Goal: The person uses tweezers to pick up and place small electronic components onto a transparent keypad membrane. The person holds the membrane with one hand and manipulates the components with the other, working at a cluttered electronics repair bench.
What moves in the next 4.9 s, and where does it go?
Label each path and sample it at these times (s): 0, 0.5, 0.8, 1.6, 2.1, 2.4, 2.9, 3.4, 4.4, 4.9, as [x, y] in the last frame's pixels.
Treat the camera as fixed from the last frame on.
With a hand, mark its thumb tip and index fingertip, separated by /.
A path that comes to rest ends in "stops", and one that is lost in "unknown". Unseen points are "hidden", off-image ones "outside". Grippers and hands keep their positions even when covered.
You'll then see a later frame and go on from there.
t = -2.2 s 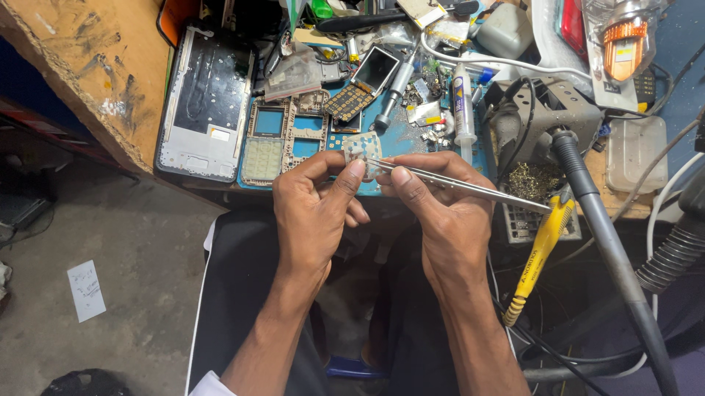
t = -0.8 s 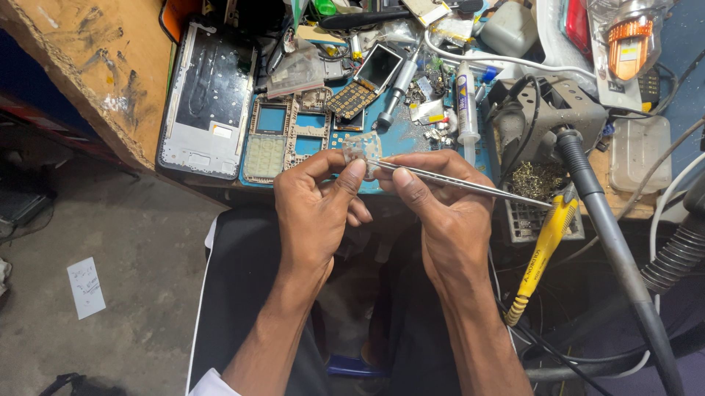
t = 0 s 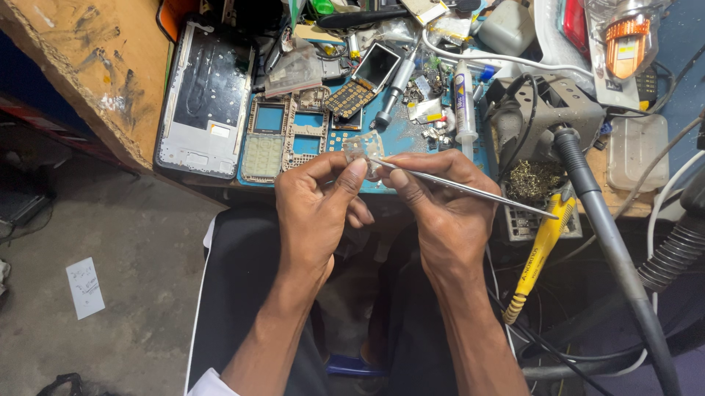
translucent keypad membrane: [365, 155] [366, 157] [364, 156] [352, 151] [342, 148] [341, 148] [357, 149] [385, 156] [359, 142] [363, 142]
long metal tweezers: [463, 187] [462, 190] [459, 192] [473, 187] [461, 185] [455, 185] [479, 190] [483, 192] [487, 197] [461, 189]
left hand: [364, 164]/[369, 164] [358, 163]/[369, 172] [355, 164]/[366, 171] [344, 154]/[354, 164] [338, 151]/[347, 161] [337, 150]/[346, 163] [352, 153]/[364, 162] [377, 166]/[386, 165] [353, 158]/[358, 158] [355, 157]/[362, 161]
right hand: [391, 174]/[402, 167] [391, 179]/[404, 169] [389, 181]/[402, 171] [402, 173]/[413, 166] [390, 172]/[395, 163] [384, 174]/[393, 161] [411, 161]/[423, 146] [405, 161]/[419, 146] [412, 169]/[426, 153] [392, 171]/[400, 159]

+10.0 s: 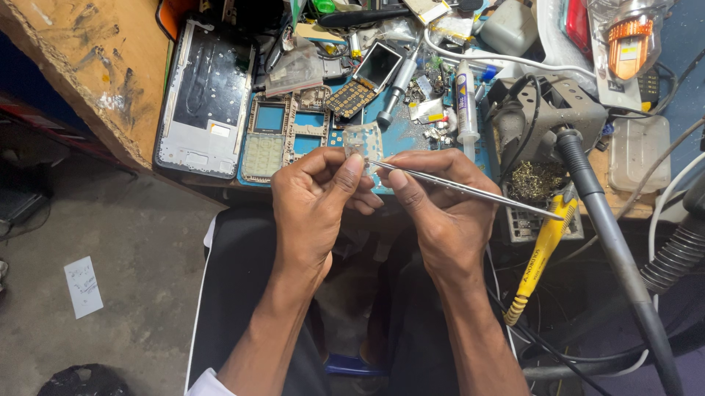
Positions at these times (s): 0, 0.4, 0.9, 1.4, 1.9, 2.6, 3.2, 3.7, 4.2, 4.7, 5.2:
translucent keypad membrane: [363, 147] [366, 147] [355, 143] [344, 138] [355, 143] [378, 149] [394, 147] [368, 134] [370, 137] stops
long metal tweezers: [465, 189] [466, 193] [472, 187] [459, 182] [460, 184] [483, 191] [490, 188] [486, 188] [471, 188] stops
left hand: [359, 159]/[366, 167] [359, 159]/[368, 169] [348, 153]/[356, 162] [337, 147]/[344, 159] [348, 149]/[352, 163] [368, 159]/[378, 164] [380, 169]/[387, 161] [356, 156]/[367, 156] [358, 155]/[367, 158] [356, 154]/[369, 160] [361, 157]/[366, 163]
right hand: [392, 176]/[401, 167] [392, 176]/[403, 166] [399, 173]/[412, 163] [386, 171]/[395, 160] [387, 169]/[395, 159] [410, 158]/[423, 148] [415, 153]/[427, 149] [415, 153]/[429, 144] [398, 167]/[406, 159] stops

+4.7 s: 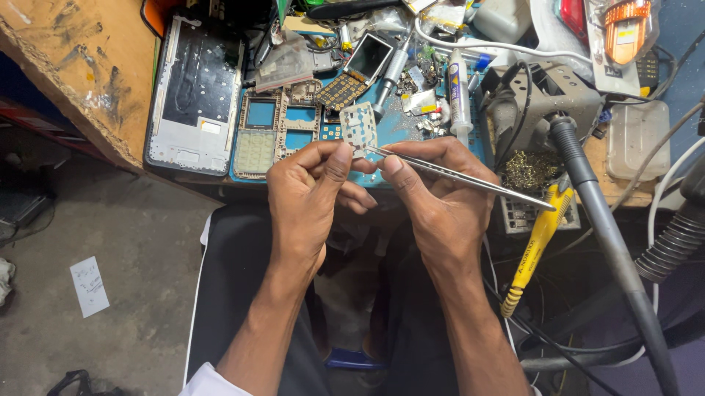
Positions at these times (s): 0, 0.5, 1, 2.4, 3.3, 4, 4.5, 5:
left hand: [346, 147]/[360, 153] [352, 150]/[357, 156] [360, 156]/[361, 152] [355, 151]/[362, 152] stops
right hand: [391, 160]/[399, 151] [389, 163]/[397, 152] [389, 162]/[395, 152] [387, 163]/[393, 152] [384, 166]/[389, 154] [383, 168]/[389, 156] [380, 168]/[382, 154] [382, 168]/[388, 156]

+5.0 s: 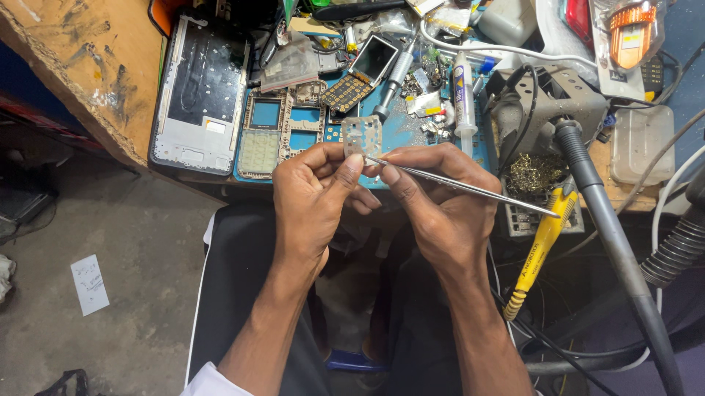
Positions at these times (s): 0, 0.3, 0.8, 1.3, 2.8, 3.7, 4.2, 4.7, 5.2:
translucent keypad membrane: [362, 140] [362, 139] [359, 137] [335, 130] [391, 146] [371, 132] [370, 136] [371, 139] [369, 143]
long metal tweezers: [463, 186] [464, 187] [465, 183] [465, 178] [487, 189] [478, 188] [460, 183] stops
left hand: [359, 155]/[367, 156] [355, 156]/[365, 160] [351, 155]/[361, 161] [329, 144]/[337, 149] [382, 168]/[387, 160] [358, 154]/[363, 156] stops
right hand: [387, 171]/[393, 159] [388, 171]/[395, 161] [392, 170]/[401, 160] [393, 161]/[397, 156] [412, 150]/[425, 139] [397, 155]/[409, 143] [386, 163]/[392, 153] [385, 166]/[389, 154] [382, 173]/[386, 160]

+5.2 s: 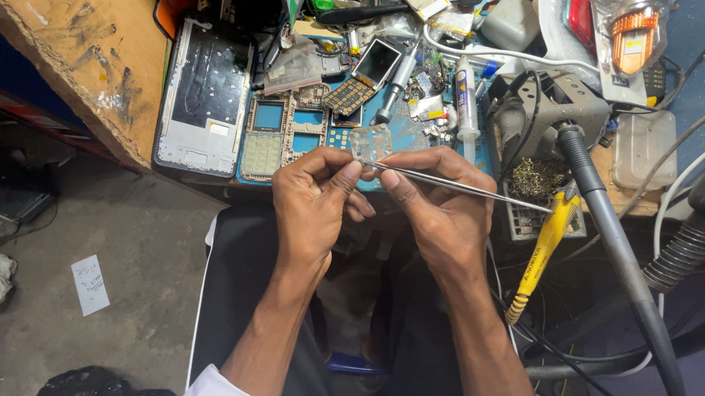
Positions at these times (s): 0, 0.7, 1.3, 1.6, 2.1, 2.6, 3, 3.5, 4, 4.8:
long metal tweezers: [456, 186] [456, 187] [455, 180] [456, 180] [465, 182] [466, 182] [469, 182] [460, 183] [459, 183] [471, 183]
right hand: [385, 176]/[388, 164] [382, 174]/[386, 162] [385, 177]/[388, 164] [384, 176]/[390, 163] [393, 167]/[401, 159] [391, 175]/[402, 163] [394, 174]/[405, 164] [390, 178]/[397, 164] [389, 177]/[396, 166] [394, 176]/[406, 165]

